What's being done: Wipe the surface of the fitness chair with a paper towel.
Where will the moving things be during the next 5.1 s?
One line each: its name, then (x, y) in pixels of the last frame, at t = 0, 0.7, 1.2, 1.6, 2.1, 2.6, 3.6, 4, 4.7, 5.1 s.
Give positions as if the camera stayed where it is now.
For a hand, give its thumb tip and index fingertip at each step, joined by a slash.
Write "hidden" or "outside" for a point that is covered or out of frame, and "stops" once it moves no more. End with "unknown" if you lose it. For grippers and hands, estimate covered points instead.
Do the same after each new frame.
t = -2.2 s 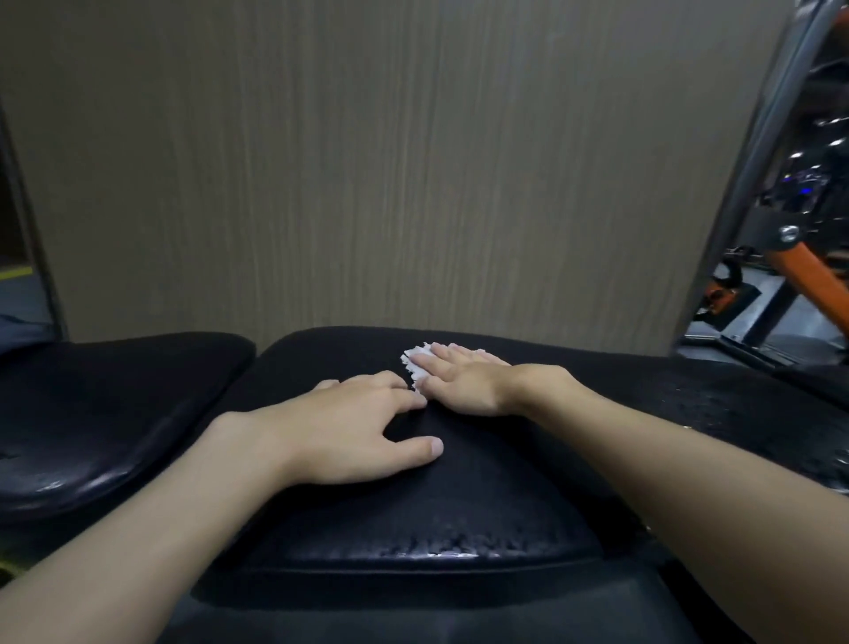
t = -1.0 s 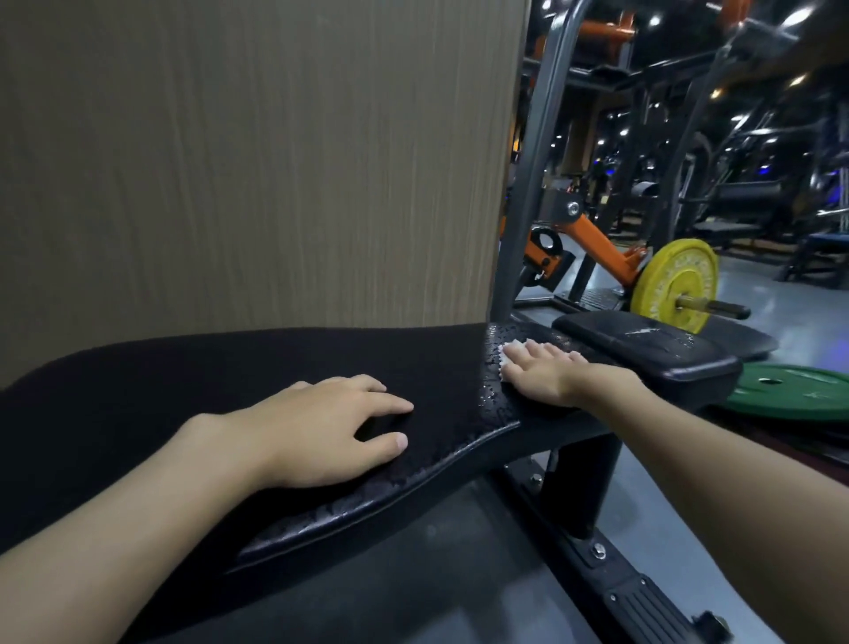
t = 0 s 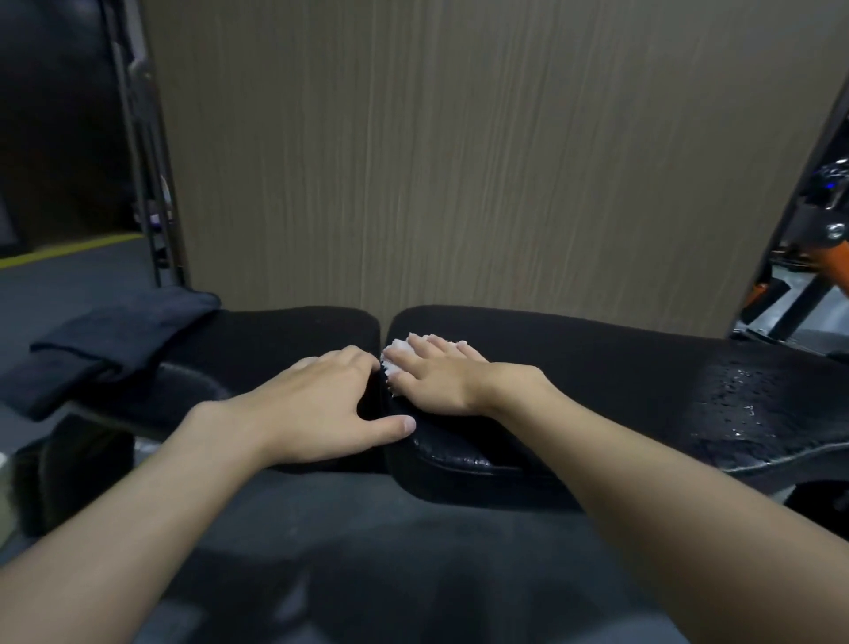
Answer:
white paper towel: (414, 359) (710, 402) outside (719, 418) (476, 417) (575, 460) (773, 439) (758, 436) outside outside
left hand: (415, 421)/(384, 382) (732, 451)/(694, 409) (830, 451)/(800, 426) (694, 412)/(642, 426) (488, 371)/(462, 402) (527, 394)/(523, 406) (757, 393)/(705, 414) (788, 360)/(734, 404) outside/(796, 419) outside/(813, 416)
right hand: (389, 372)/(382, 359) (713, 411)/(673, 378) outside (720, 433)/(678, 416) (432, 476)/(446, 426) (571, 482)/(573, 438) (772, 452)/(743, 413) (731, 456)/(706, 428) outside outside/(825, 407)

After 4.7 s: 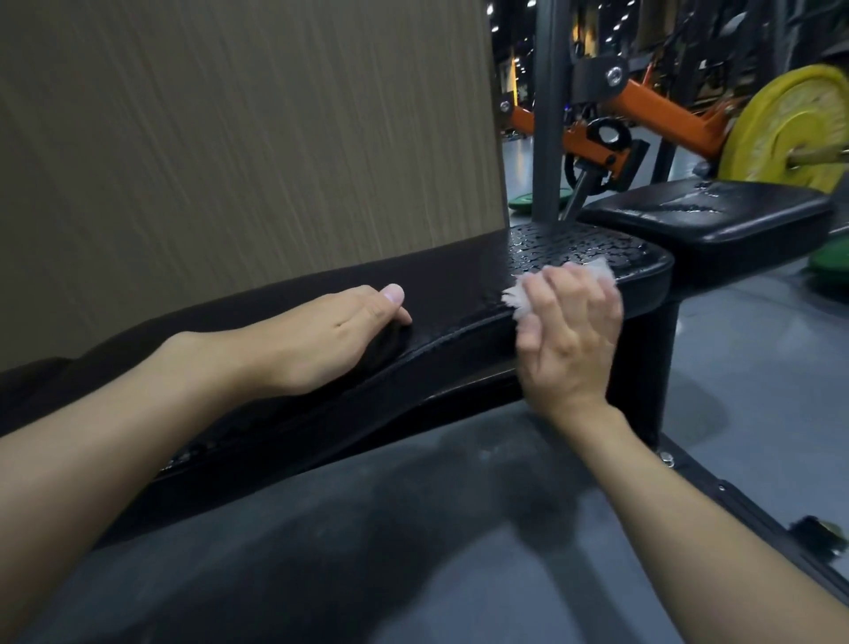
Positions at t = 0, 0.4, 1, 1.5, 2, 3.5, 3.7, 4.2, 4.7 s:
white paper towel: (557, 287) (498, 302) (648, 250) (612, 245) (570, 229) (493, 230) (406, 253) (361, 266) (350, 271)
left hand: (393, 281)/(418, 321) (466, 271)/(461, 305) (505, 308)/(526, 246) (500, 308)/(528, 248) (499, 282)/(507, 242) (388, 278)/(367, 252) (362, 286)/(340, 257) (317, 300)/(298, 266) (252, 317)/(242, 282)
right hand: (532, 303)/(529, 275) (483, 319)/(479, 290) (623, 248)/(664, 258) (588, 241)/(639, 258) (548, 229)/(600, 234) (455, 232)/(476, 255) (369, 249)/(393, 272) (316, 263)/(351, 282) (310, 267)/(346, 290)

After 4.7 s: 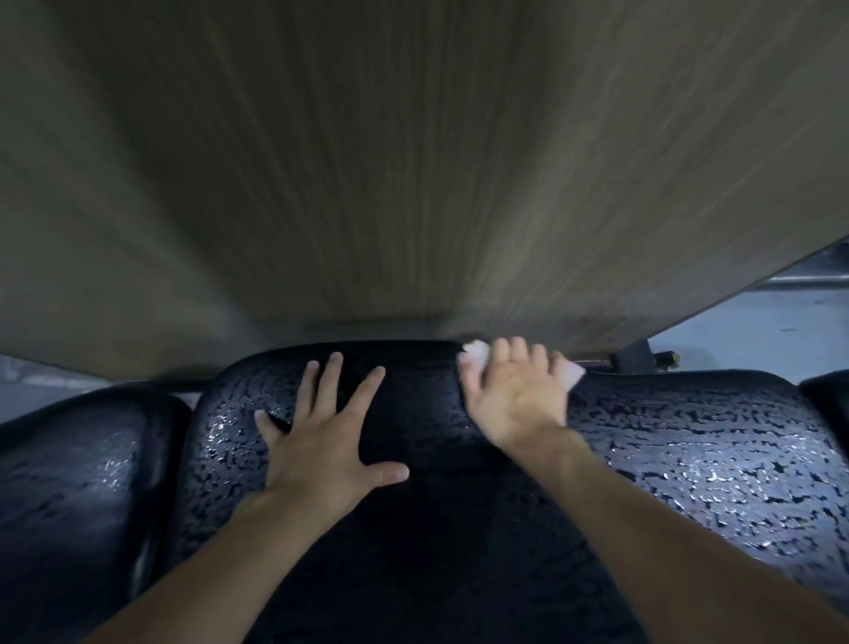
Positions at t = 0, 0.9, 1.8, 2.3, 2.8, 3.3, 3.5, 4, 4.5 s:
white paper towel: (517, 363) (403, 350) (243, 371) (199, 430) (178, 602) outside outside (719, 636) outside
left hand: (410, 465)/(379, 359) (276, 501)/(240, 406) (166, 575)/(116, 474) (92, 619)/(81, 522) (92, 615)/(94, 548) outside/(142, 582) outside/(204, 607) (609, 637)/(582, 572) outside
right hand: (471, 352)/(495, 359) (382, 354)/(405, 335) (187, 393)/(233, 373) (154, 463)/(202, 434) outside/(169, 639) outside outside outside/(719, 585) outside

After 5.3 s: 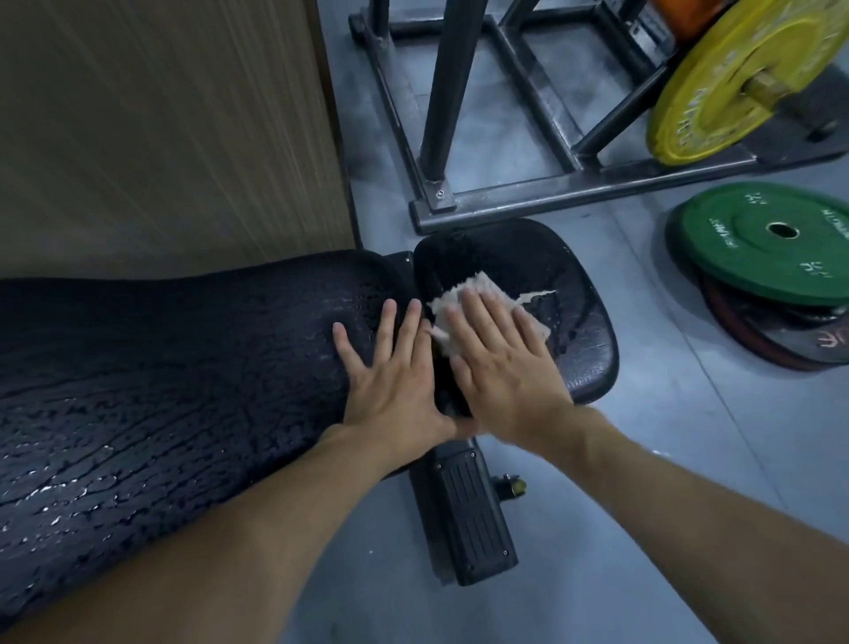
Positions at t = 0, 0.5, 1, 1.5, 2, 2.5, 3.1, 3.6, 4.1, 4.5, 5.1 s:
white paper towel: (483, 312) (465, 249) (498, 358) (488, 317) (495, 272) (515, 282) (568, 358) (484, 239) (528, 244) (461, 309) (491, 361)
left hand: (489, 419)/(424, 313) (494, 424)/(424, 310) (490, 433)/(439, 312) (504, 440)/(450, 319) (504, 437)/(449, 320) (506, 438)/(452, 316) (507, 438)/(453, 319) (510, 440)/(449, 322) (509, 441)/(449, 324) (509, 441)/(447, 324) (507, 444)/(447, 315)
right hand: (462, 355)/(457, 306) (442, 274)/(440, 238) (490, 402)/(467, 333) (484, 332)/(468, 285) (492, 287)/(483, 241) (517, 292)/(507, 247) (579, 391)/(554, 317) (459, 249)/(466, 216) (527, 255)/(527, 215) (452, 325)/(440, 277) (470, 386)/(458, 324)

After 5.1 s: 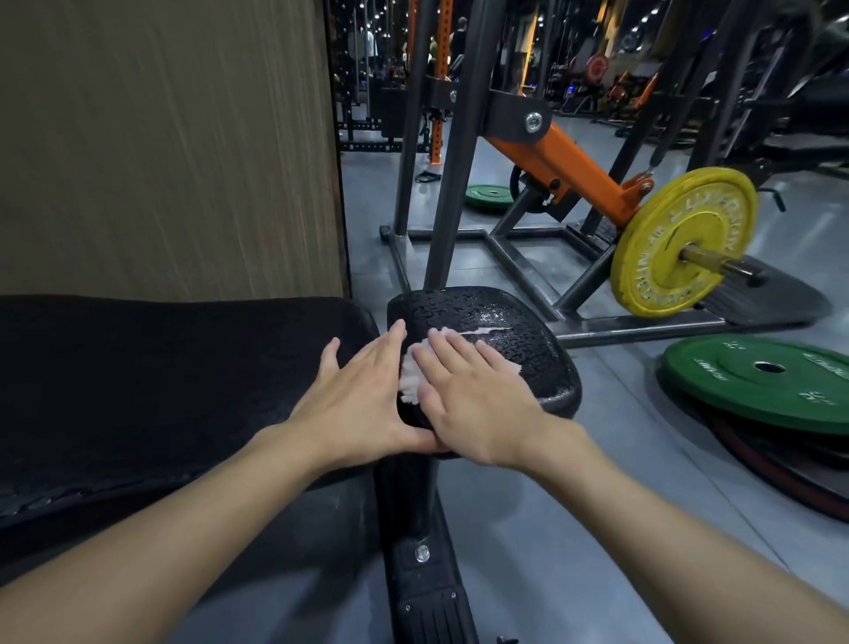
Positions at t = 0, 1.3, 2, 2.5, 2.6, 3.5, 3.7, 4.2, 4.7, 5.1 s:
white paper towel: (444, 365) (474, 413) (550, 366) (505, 299) (518, 307) (405, 301) (463, 296) (400, 298) (405, 306) (436, 390)
left hand: (457, 445)/(404, 319) (416, 356)/(429, 347) (442, 386)/(400, 309) (436, 393)/(395, 309) (437, 393)/(394, 309) (437, 391)/(386, 319) (416, 391)/(362, 324) (390, 370)/(354, 325) (361, 351)/(358, 326) (384, 355)/(380, 338)
right hand: (420, 378)/(416, 337) (459, 424)/(459, 379) (554, 362)/(571, 363) (501, 292)/(514, 297) (522, 298)/(516, 323) (406, 293)/(404, 297) (460, 285)/(460, 297) (386, 330)/(396, 345) (384, 343)/(400, 368) (445, 434)/(408, 413)

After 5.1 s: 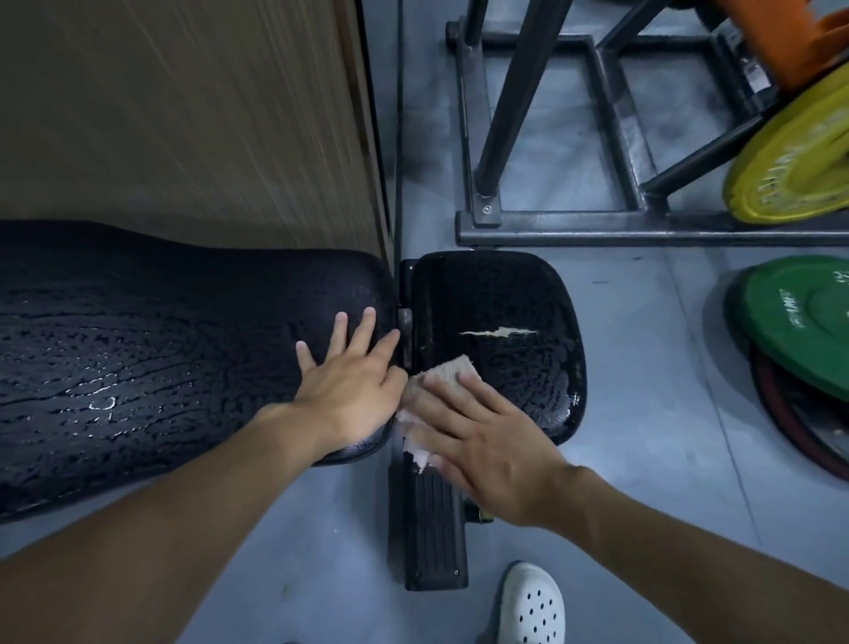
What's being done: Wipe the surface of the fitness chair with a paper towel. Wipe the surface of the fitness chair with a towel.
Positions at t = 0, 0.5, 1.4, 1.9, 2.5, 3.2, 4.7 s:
white paper towel: (438, 401) (480, 370) (160, 376) outside outside outside outside
left hand: (392, 363)/(396, 324) (410, 370)/(412, 332) (104, 336)/(154, 364) outside outside outside outside
right hand: (435, 454)/(410, 417) (460, 424)/(459, 359) (168, 331)/(156, 351) outside outside outside outside

